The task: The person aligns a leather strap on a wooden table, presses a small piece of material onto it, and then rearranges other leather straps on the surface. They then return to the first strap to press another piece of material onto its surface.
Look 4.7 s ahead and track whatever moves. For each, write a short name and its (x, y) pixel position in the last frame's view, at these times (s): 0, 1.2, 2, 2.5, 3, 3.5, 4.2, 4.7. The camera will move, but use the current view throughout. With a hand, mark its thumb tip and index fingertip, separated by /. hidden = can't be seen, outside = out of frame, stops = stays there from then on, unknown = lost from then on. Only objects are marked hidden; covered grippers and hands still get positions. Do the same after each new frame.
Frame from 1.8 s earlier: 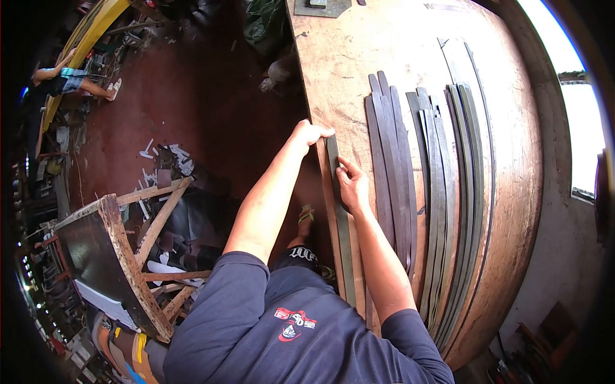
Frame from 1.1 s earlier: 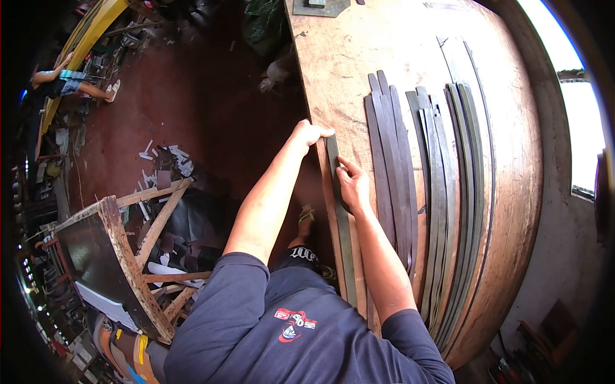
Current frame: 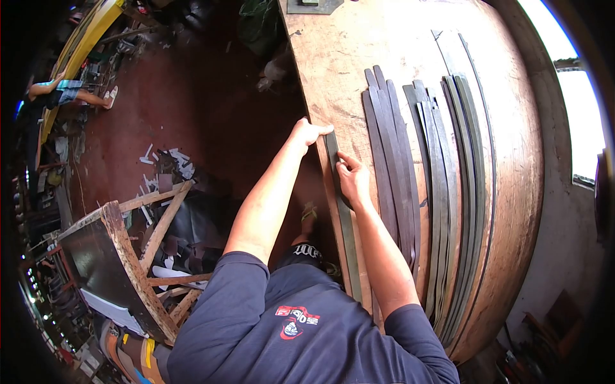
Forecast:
dark purple-brown leather strap: (339, 190) (340, 190) (342, 190) (343, 202) (344, 206) (342, 205) (342, 204) (346, 227)
left hand: (333, 128)/(324, 121) (337, 145)/(324, 127) (332, 151)/(316, 134) (332, 150)/(315, 134) unknown
right hand: (337, 164)/(338, 153) (340, 162)/(347, 161) (341, 194)/(351, 181) (343, 197)/(343, 185) (342, 196)/(344, 185) (342, 195)/(344, 184) (341, 197)/(343, 185) (344, 219)/(352, 195)

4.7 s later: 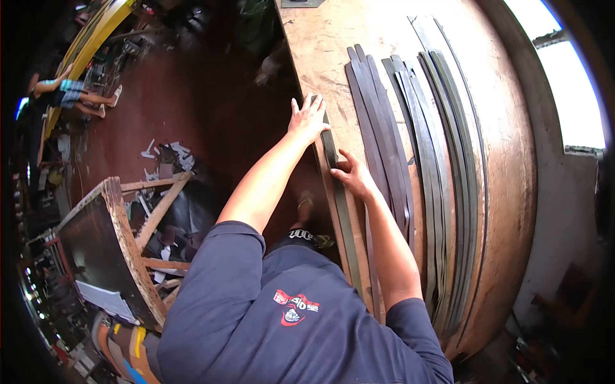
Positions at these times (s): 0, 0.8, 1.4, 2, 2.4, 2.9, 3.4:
dark purple-brown leather strap: (335, 179) (340, 191) (341, 192) (340, 191) (339, 189) (338, 181) (366, 227)
right hand: (333, 171)/(340, 151) (338, 181)/(338, 167) (337, 180)/(338, 167) (336, 179)/(338, 166) (337, 179)/(340, 166) (336, 180)/(340, 168) (388, 255)/(403, 237)

